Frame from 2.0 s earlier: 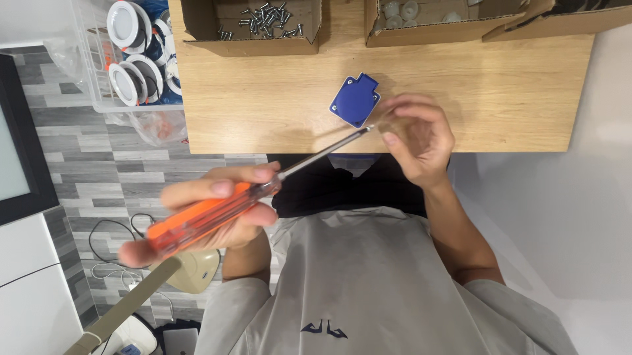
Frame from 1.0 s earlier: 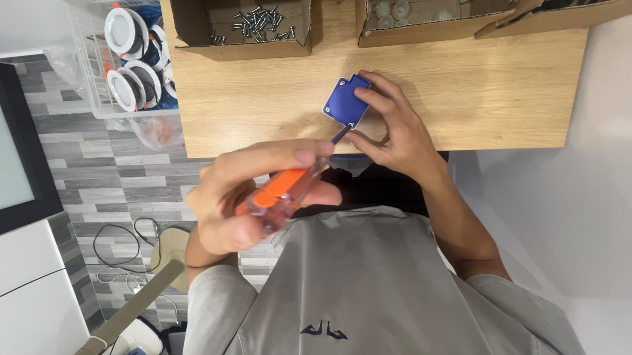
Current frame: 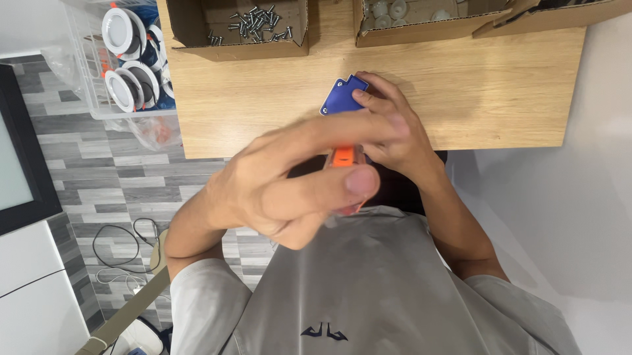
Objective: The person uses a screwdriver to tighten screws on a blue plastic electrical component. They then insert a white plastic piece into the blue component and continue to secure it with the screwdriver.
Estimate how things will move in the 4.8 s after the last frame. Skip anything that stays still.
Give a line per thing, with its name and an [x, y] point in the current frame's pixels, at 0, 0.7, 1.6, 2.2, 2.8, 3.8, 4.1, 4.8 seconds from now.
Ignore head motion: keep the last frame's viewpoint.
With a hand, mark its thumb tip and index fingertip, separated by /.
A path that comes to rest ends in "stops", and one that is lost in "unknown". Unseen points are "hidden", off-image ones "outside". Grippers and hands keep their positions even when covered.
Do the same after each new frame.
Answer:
orange-handled screwdriver: [346, 161] [343, 165] [346, 171] [347, 168] [352, 172] [357, 165] [356, 167] [362, 166]
left hand: [351, 174]/[368, 170] [386, 192]/[361, 133] [383, 205]/[375, 153] [386, 195]/[379, 148] [391, 212]/[381, 160] [400, 199]/[369, 148] [400, 211]/[373, 170] [401, 200]/[370, 140]

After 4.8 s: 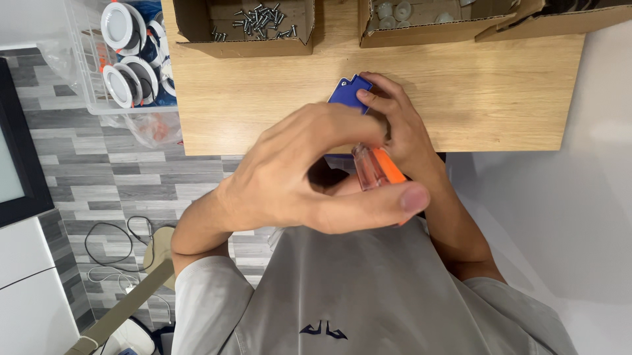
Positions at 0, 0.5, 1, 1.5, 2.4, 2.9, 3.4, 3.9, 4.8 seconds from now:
orange-handled screwdriver: [374, 166] [373, 170] [366, 170] [368, 162] [360, 160] [355, 153] [361, 154] [375, 180] [339, 232]
left hand: [412, 200]/[383, 140] [412, 200]/[398, 165] [407, 212]/[397, 164] [400, 196]/[391, 150] [377, 169]/[388, 163] [369, 181]/[391, 144] [375, 173]/[408, 164] [351, 136]/[418, 153] [329, 221]/[342, 200]
right hand: [355, 132]/[360, 94] [356, 133]/[360, 95] [355, 133]/[360, 94] [357, 128]/[360, 94] [352, 135]/[360, 93] [352, 130]/[361, 93] [357, 129]/[360, 94] [358, 102]/[353, 91] [348, 131]/[363, 95]

